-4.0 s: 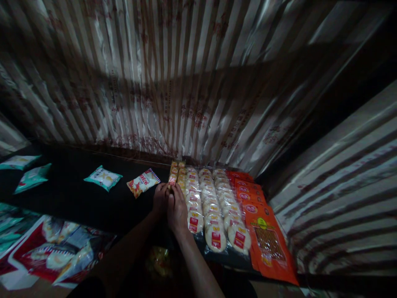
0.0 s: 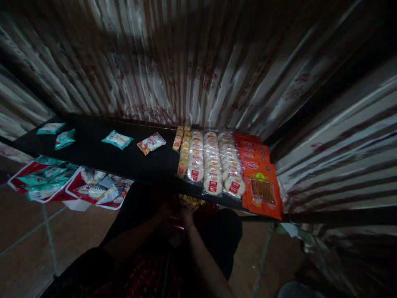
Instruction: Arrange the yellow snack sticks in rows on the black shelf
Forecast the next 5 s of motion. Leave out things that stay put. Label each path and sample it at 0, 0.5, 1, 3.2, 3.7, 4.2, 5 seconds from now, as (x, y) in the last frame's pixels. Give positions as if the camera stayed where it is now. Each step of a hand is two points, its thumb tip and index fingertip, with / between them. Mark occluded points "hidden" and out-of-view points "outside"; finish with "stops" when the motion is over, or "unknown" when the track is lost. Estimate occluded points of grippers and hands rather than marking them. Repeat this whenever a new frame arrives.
left hand: (178, 204)/(178, 202) (177, 203)/(178, 203) (174, 199)/(174, 199) (172, 206)/(175, 199) (178, 207)/(177, 204) (179, 206)/(177, 208) (179, 213)/(178, 209)
right hand: (179, 206)/(177, 203) (177, 208)/(174, 204) (170, 207)/(169, 204) unknown

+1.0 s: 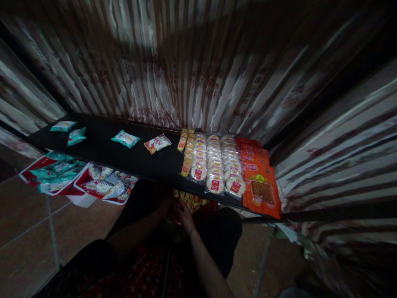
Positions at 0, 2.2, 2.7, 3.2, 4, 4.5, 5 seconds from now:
yellow snack stick packs: hidden hidden hidden (182, 199) (183, 204) (178, 201) (175, 181)
left hand: (177, 197)/(177, 198) (175, 204)/(178, 198) (181, 205)/(180, 203) (182, 204)/(180, 206) (182, 210)/(181, 207) (176, 207)/(178, 199) (172, 188)/(173, 184)

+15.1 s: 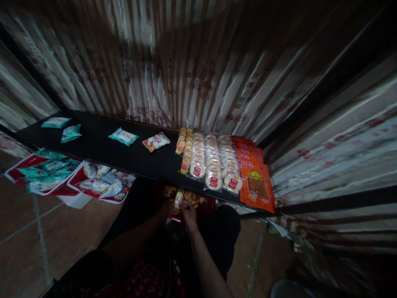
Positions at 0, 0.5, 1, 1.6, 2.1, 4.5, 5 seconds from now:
yellow snack stick packs: (178, 200) (179, 200) (179, 200) (179, 192) (176, 176) (181, 151) (180, 153)
left hand: (177, 202)/(179, 202) (176, 203)/(176, 202) (178, 207)/(174, 202) (176, 200)/(174, 197) (172, 183)/(172, 181) unknown
right hand: (180, 204)/(182, 203) (181, 206)/(182, 204) (180, 204)/(178, 202) (178, 198)/(175, 198) (178, 182)/(178, 179) (179, 160)/(181, 153) (182, 160)/(184, 153)

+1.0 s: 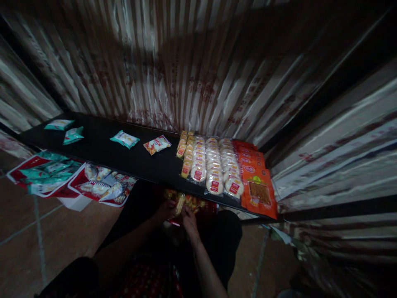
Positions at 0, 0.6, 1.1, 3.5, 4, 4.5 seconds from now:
yellow snack stick packs: (180, 204) (179, 196) (177, 180) (181, 154) (181, 157) (183, 150)
left hand: (178, 211)/(174, 206) (177, 204)/(175, 201) (172, 186)/(172, 185) unknown
right hand: (180, 208)/(178, 206) (178, 202)/(176, 202) (178, 186)/(178, 183) (180, 164)/(182, 156) (183, 163)/(185, 156) (185, 160)/(189, 153)

